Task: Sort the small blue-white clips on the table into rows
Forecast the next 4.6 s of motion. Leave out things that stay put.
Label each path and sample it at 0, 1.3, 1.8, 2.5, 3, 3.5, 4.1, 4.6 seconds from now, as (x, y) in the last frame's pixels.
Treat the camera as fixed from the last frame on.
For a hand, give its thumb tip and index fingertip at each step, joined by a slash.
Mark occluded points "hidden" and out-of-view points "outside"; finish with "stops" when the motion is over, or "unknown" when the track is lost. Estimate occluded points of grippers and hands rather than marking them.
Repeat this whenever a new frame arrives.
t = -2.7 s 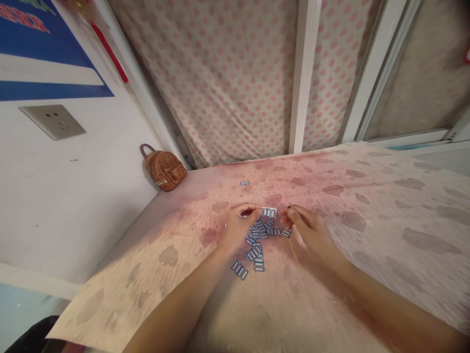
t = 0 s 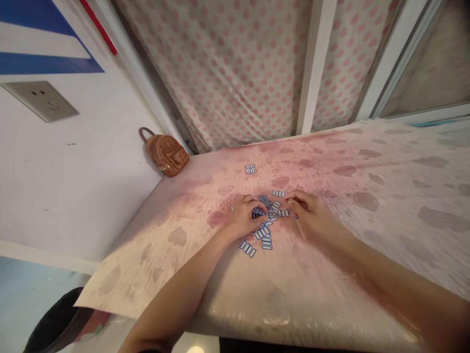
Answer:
blue-white striped clip: hidden (280, 201) (276, 204) (286, 195) (289, 191) (289, 192) (293, 190) (281, 207)
blue-white striped clip: hidden hidden (267, 219) (268, 219) (270, 218) (270, 214) (270, 210) (274, 209)
left hand: (266, 217)/(267, 213) (274, 210)/(274, 208) (271, 201)/(269, 207) (265, 216)/(264, 214) (265, 221)/(264, 217) (264, 213)/(261, 210) (266, 211)/(265, 211) (272, 210)/(271, 211)
right hand: (288, 201)/(284, 205) (287, 199)/(284, 203) (285, 199)/(286, 215) (289, 198)/(291, 202) (294, 194)/(294, 201) (295, 195)/(295, 202) (296, 193)/(298, 205) (282, 210)/(280, 214)

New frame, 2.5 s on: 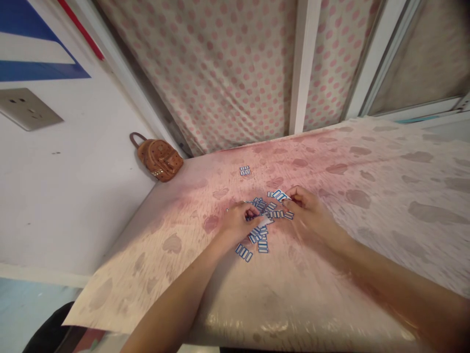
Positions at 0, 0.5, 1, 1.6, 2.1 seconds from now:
blue-white striped clip: (280, 196) (282, 192) (282, 193) (286, 191) (276, 208)
blue-white striped clip: (264, 221) (265, 220) (265, 216) (265, 211) (269, 211)
right hand: (282, 199)/(285, 203) (288, 195)/(288, 202) (288, 196)/(289, 203) (290, 194)/(292, 206) (277, 212)/(275, 216)

